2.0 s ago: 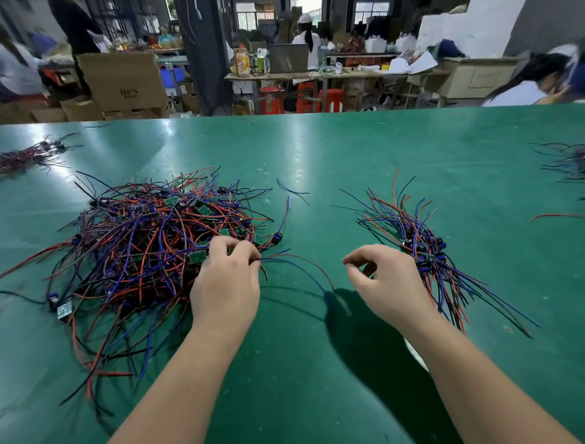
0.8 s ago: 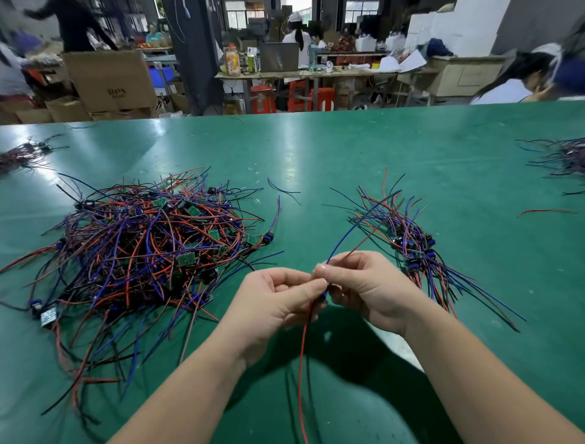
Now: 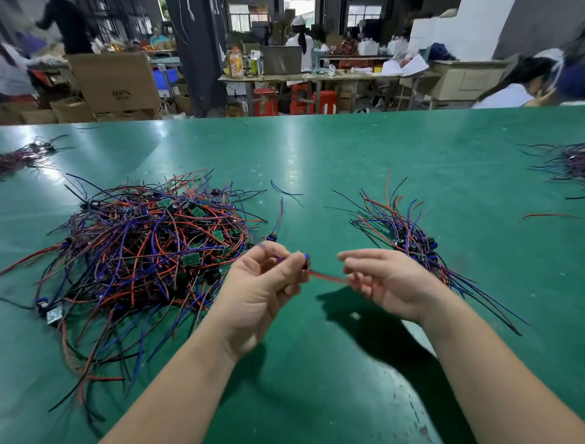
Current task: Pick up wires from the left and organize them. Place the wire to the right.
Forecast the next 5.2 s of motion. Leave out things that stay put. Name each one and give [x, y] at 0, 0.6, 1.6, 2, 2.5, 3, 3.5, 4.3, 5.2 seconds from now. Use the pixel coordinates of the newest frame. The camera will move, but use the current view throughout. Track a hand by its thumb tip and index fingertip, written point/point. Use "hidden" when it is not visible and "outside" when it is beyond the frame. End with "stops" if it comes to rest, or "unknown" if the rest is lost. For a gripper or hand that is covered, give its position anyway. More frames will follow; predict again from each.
small circuit module with red, blue and black wires: [304, 264] [333, 290] [341, 261] [414, 255] hidden hidden hidden hidden hidden
small circuit module with red, blue and black wires: hidden hidden hidden hidden [241, 261] [352, 241] [324, 293] [332, 301] [314, 282]
left hand: [302, 264]/[291, 261] [333, 288]/[337, 287] [307, 270]/[313, 275] [237, 276]/[243, 259] [244, 252]/[251, 247] [312, 275]/[320, 273] [342, 295]/[343, 295] [340, 310]/[341, 317] [333, 293]/[319, 275]
right hand: [342, 263]/[337, 260] [336, 264]/[334, 269] [335, 271]/[334, 257] [411, 259]/[411, 252] [372, 255]/[367, 244] [358, 233]/[334, 235] [309, 264]/[323, 283] [330, 287]/[325, 286] [366, 241]/[354, 255]

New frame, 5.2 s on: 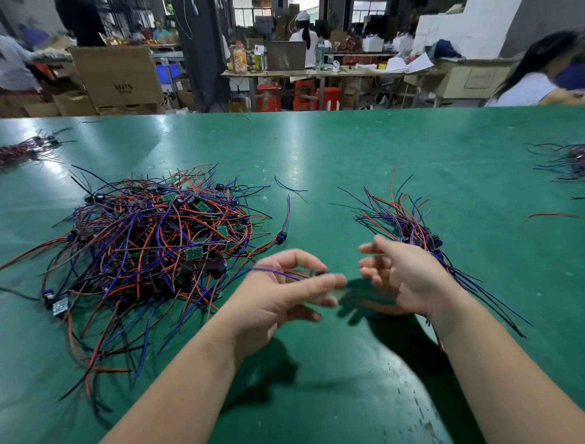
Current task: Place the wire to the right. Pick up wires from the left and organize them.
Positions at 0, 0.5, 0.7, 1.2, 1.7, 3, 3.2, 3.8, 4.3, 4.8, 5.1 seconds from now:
small circuit module with red, blue and black wires: [322, 277] [342, 266] [335, 285] [341, 349] [321, 273] hidden hidden hidden hidden hidden hidden
small circuit module with red, blue and black wires: hidden hidden hidden hidden hidden [290, 260] [279, 259] [369, 277] [403, 292] [376, 299] [339, 292]
loose red wire: hidden hidden hidden hidden hidden hidden hidden [335, 286] [333, 280] [313, 266] [313, 266]
left hand: [341, 288]/[327, 270] [326, 290]/[340, 271] [337, 281]/[333, 275] [361, 335]/[357, 330] [320, 273]/[325, 275] [287, 270]/[299, 260] [294, 272]/[293, 248] [330, 283]/[332, 252] [334, 309]/[348, 291] [375, 296]/[382, 298] [347, 287]/[353, 282]
right hand: [372, 238]/[359, 252] [340, 253]/[333, 253] [333, 269]/[328, 273] [408, 218]/[405, 222] [314, 287]/[325, 278] [309, 270]/[299, 254] [317, 255]/[311, 255] [404, 204]/[396, 206] [398, 207]/[386, 206] [388, 214]/[376, 211] [353, 236]/[337, 239]

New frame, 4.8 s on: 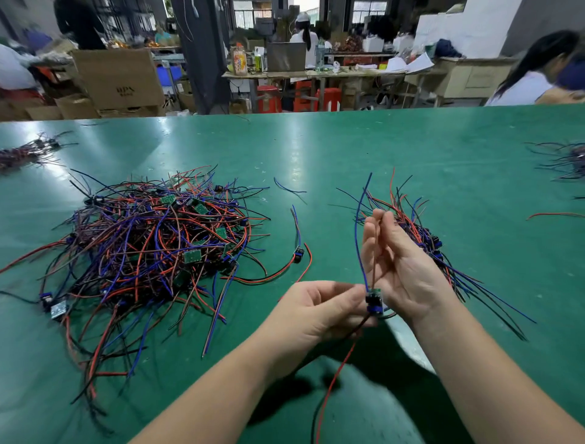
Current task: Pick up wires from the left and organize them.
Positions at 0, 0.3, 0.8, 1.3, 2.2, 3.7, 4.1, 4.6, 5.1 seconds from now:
small circuit module with red, blue and black wires: [374, 301] [337, 294] [334, 298] [346, 327] [331, 296] [378, 333] [346, 291] [361, 318] [347, 317]
left hand: [372, 298]/[380, 300] [344, 289]/[350, 284] [339, 285]/[334, 297] [360, 319]/[361, 316] [350, 296]/[335, 286] [391, 346]/[379, 339] [356, 297]/[349, 293] [374, 328]/[364, 324] [362, 323]/[350, 316]
right hand: [385, 215]/[373, 213] [351, 238]/[335, 240] [331, 282]/[323, 277] [355, 250]/[356, 255] [364, 235]/[347, 251] [426, 215]/[422, 220] [347, 279]/[337, 286] [374, 233]/[381, 234] [408, 210]/[390, 238]

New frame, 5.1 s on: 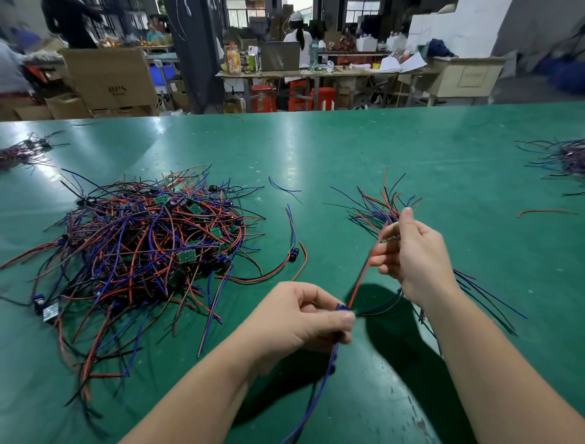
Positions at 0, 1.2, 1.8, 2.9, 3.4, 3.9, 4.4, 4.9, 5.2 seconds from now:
small circuit module with red, blue and black wires: [342, 314] [410, 242] hidden hidden hidden hidden hidden hidden hidden
small circuit module with red, blue and black wires: [293, 255] [293, 244] [358, 252] [327, 307] [339, 337] [330, 281] [289, 251] [319, 262] [322, 270]
left hand: [356, 319]/[344, 313] [283, 271]/[293, 260] [345, 308]/[350, 297] [341, 299]/[338, 302] [356, 331]/[360, 324] [338, 294]/[314, 282] [305, 258]/[282, 266] [329, 278]/[316, 275] [333, 275]/[316, 261]
right hand: [402, 208]/[384, 235] [401, 239]/[394, 241] [354, 235]/[352, 236] [324, 266]/[326, 269] [362, 238]/[370, 238] [333, 268]/[331, 277] [332, 269]/[303, 262] [322, 256]/[314, 251] [319, 265]/[318, 265]

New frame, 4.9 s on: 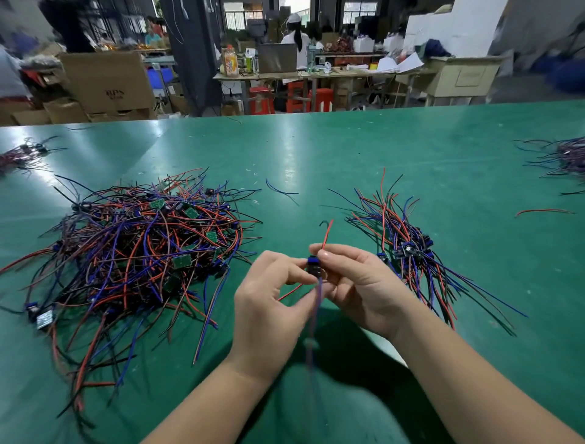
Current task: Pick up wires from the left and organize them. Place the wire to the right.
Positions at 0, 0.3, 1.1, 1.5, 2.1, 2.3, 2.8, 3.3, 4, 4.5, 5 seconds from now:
small circuit module with red, blue and black wires: [314, 266] [318, 274] [334, 310] [337, 344] [326, 250] [405, 213] [414, 246] hidden hidden hidden hidden
small circuit module with red, blue and black wires: hidden hidden hidden hidden hidden hidden [226, 242] [319, 277] [332, 267] [321, 286] [339, 332]
left hand: [325, 283]/[311, 280] [329, 280]/[311, 266] [344, 319]/[337, 306] [347, 359]/[345, 335] [304, 264]/[303, 275] [246, 278]/[248, 258] [234, 243]/[225, 216] [304, 290]/[317, 279] [322, 294]/[312, 288] [325, 290]/[321, 285] [346, 324]/[351, 323]
right hand: [318, 260]/[309, 256] [315, 270]/[314, 269] [339, 251]/[343, 250] [368, 235]/[375, 243] [317, 261]/[321, 247] [396, 220]/[398, 202] [414, 250]/[413, 243] [318, 261]/[303, 258] [328, 257]/[314, 258] [314, 276]/[312, 278] [360, 240]/[363, 233]

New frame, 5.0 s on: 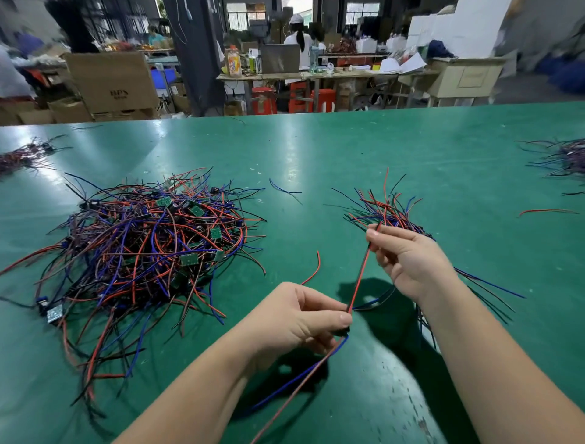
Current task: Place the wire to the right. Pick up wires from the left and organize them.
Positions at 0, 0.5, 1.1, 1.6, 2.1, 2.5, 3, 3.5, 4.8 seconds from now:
small circuit module with red, blue and black wires: [343, 328] [324, 287] [332, 266] [341, 310] [317, 282] [324, 257] [410, 242] hidden hidden
small circuit module with red, blue and black wires: [188, 259] [188, 259] [188, 259] [188, 259] [188, 259] [188, 259] [187, 258] [323, 271] [317, 278]
left hand: [349, 320]/[354, 318] [335, 284]/[331, 273] [319, 275]/[319, 263] [355, 323]/[348, 319] [334, 286]/[322, 282] [301, 248]/[323, 266] [221, 261]/[223, 254] [327, 279]/[320, 247] [315, 276]/[324, 285]
right hand: [363, 238]/[366, 231] [384, 237]/[381, 233] [333, 253]/[327, 255] [343, 250]/[344, 249] [444, 206]/[446, 205] [317, 266]/[318, 248] [401, 246]/[397, 228] [320, 264]/[306, 264] [322, 272]/[319, 264]

